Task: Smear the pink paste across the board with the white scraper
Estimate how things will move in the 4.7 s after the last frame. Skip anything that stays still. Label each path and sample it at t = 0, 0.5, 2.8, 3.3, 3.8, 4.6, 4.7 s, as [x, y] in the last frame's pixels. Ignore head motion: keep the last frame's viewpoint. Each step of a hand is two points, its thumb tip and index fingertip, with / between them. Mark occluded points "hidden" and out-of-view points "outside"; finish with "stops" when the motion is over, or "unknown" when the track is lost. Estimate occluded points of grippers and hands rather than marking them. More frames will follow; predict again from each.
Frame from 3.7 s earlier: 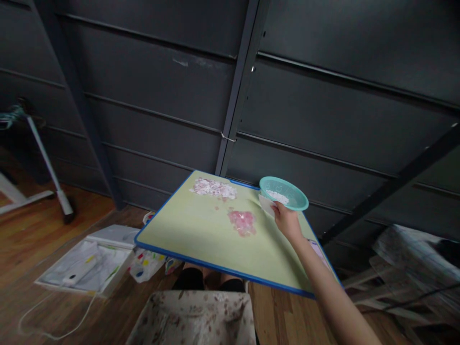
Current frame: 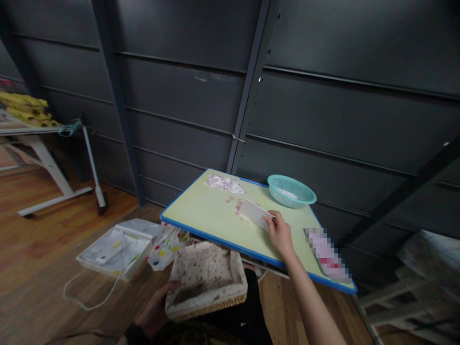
white plastic scraper: [255, 215] [247, 209] [283, 223] [265, 222] [249, 222] [240, 222] [241, 221]
wicker basket with floral lining: [207, 280] [209, 278] hidden hidden [211, 267] stops
right hand: [266, 216]/[265, 216] [258, 212]/[255, 210] [296, 226]/[291, 233] [276, 229]/[275, 234] [261, 226]/[263, 234] [252, 218]/[256, 227] [252, 217]/[256, 225]

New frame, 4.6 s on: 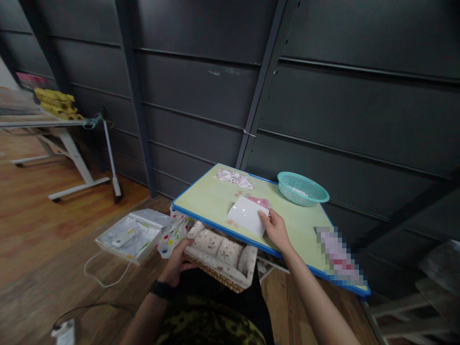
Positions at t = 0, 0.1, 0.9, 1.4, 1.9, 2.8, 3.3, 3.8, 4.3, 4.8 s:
white plastic scraper: [248, 216] [249, 215] [231, 214] [249, 201] [258, 204] [263, 207] [256, 209] [250, 209] [246, 211] [253, 214]
right hand: [260, 212]/[264, 221] [261, 211]/[265, 220] [241, 209]/[247, 217] [262, 199]/[262, 208] [274, 200]/[274, 211] [280, 201]/[278, 211] [268, 202]/[270, 213] [263, 203]/[264, 211] [256, 208]/[262, 217] [262, 207]/[269, 217]

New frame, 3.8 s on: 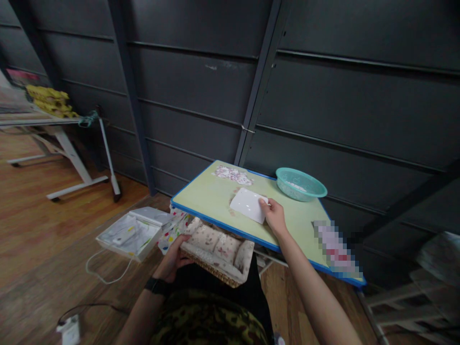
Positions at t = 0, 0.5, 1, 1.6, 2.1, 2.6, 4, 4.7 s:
white plastic scraper: [249, 205] [245, 207] [251, 209] [239, 210] [239, 212] [237, 216] [248, 201] [240, 205]
right hand: [261, 199]/[263, 207] [254, 203]/[260, 212] [261, 202]/[267, 212] [252, 205]/[257, 214] [249, 208]/[257, 217] [250, 207]/[254, 215] [259, 200]/[257, 203] [249, 203]/[253, 211]

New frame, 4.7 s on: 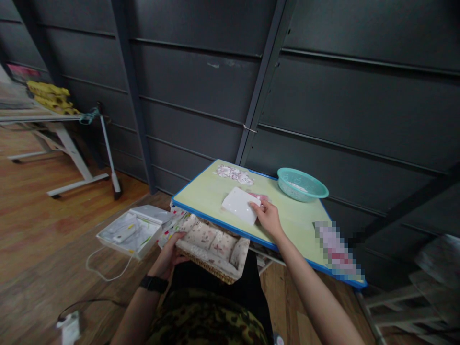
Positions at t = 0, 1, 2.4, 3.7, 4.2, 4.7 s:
white plastic scraper: [241, 205] [253, 199] [239, 203] [224, 214] [278, 188] [284, 202]
right hand: [250, 202]/[254, 211] [263, 200]/[261, 202] [247, 207]/[248, 216] [235, 206]/[242, 217] [292, 185]/[291, 195] [304, 194]/[296, 202]

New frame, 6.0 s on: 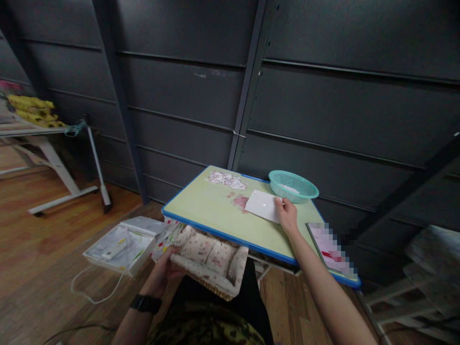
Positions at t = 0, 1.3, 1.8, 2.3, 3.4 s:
white plastic scraper: [264, 206] [255, 210] [252, 208] [247, 212] [239, 213]
right hand: [276, 197]/[279, 209] [265, 205]/[269, 215] [261, 206]/[265, 216] [259, 209]/[262, 219] [249, 208]/[254, 222]

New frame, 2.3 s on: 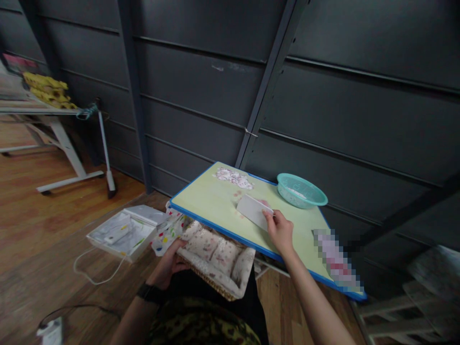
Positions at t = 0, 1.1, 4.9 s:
right hand: [266, 211]/[268, 221] [256, 208]/[260, 222] [270, 205]/[275, 219]

